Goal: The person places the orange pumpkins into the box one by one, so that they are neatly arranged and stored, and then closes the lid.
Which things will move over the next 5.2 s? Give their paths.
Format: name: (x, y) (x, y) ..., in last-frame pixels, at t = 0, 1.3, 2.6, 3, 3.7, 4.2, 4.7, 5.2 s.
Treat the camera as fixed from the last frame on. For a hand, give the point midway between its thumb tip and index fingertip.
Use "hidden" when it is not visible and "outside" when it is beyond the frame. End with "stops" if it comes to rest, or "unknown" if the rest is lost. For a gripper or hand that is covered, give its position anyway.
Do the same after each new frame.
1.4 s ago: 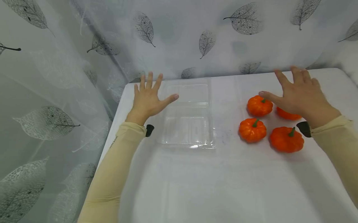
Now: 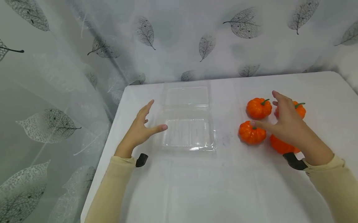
small orange pumpkin: (252, 133) (251, 132) (244, 132) (237, 124) (206, 119) (189, 109) (184, 110) (186, 122)
left hand: (161, 114) (164, 136) stops
right hand: (264, 106) (254, 130) (245, 132) (239, 125) (209, 117) (195, 109) (190, 110) (191, 121)

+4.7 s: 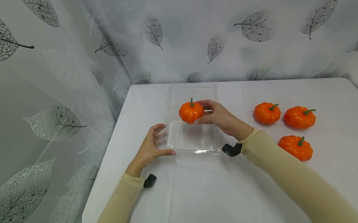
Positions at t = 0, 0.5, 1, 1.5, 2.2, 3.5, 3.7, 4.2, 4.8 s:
small orange pumpkin: (191, 112) (192, 125) (193, 129) (194, 129) (194, 129) (179, 125) stops
right hand: (197, 112) (197, 123) (200, 128) (203, 123) (206, 126) (189, 129) (187, 128) (188, 126) (201, 124)

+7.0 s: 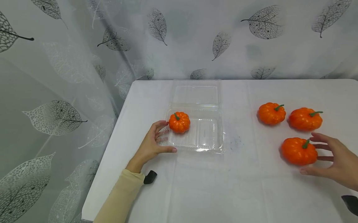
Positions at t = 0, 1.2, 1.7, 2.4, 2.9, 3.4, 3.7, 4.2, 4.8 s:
small orange pumpkin: (299, 151) (287, 153) (268, 148) (231, 132) (218, 112) (214, 112) (211, 115) (207, 121) (206, 123)
right hand: (307, 151) (292, 153) (272, 147) (237, 132) (225, 113) (220, 113) (217, 116) (213, 122) (213, 124)

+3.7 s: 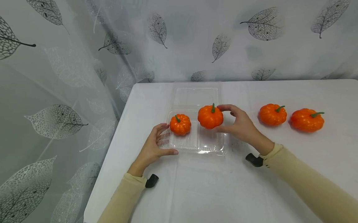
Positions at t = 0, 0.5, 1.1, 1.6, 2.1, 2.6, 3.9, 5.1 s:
small orange pumpkin: (210, 117) (207, 123) (207, 125) stops
right hand: (217, 118) (213, 124) (213, 126) (214, 126) (212, 125) (212, 123) (280, 105) (273, 111)

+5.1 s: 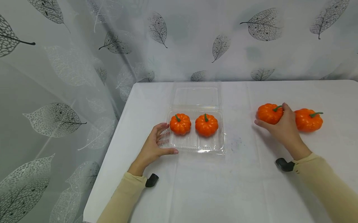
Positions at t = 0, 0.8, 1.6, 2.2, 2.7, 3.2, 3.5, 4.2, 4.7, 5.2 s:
small orange pumpkin: (270, 114) (267, 114) (246, 115) (227, 120) (215, 124) (207, 124) (199, 127) (186, 135) (185, 139) (184, 139)
right hand: (273, 111) (271, 113) (252, 113) (234, 118) (222, 121) (214, 122) (206, 125) (194, 132) (191, 136) (190, 136)

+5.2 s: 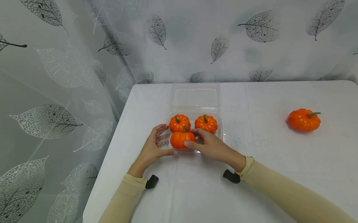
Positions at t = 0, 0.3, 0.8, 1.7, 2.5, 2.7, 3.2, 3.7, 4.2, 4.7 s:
right hand: (189, 138) (189, 138) (188, 137) (189, 138) (186, 139) (186, 139) (188, 138) (219, 127) (289, 104) (321, 105)

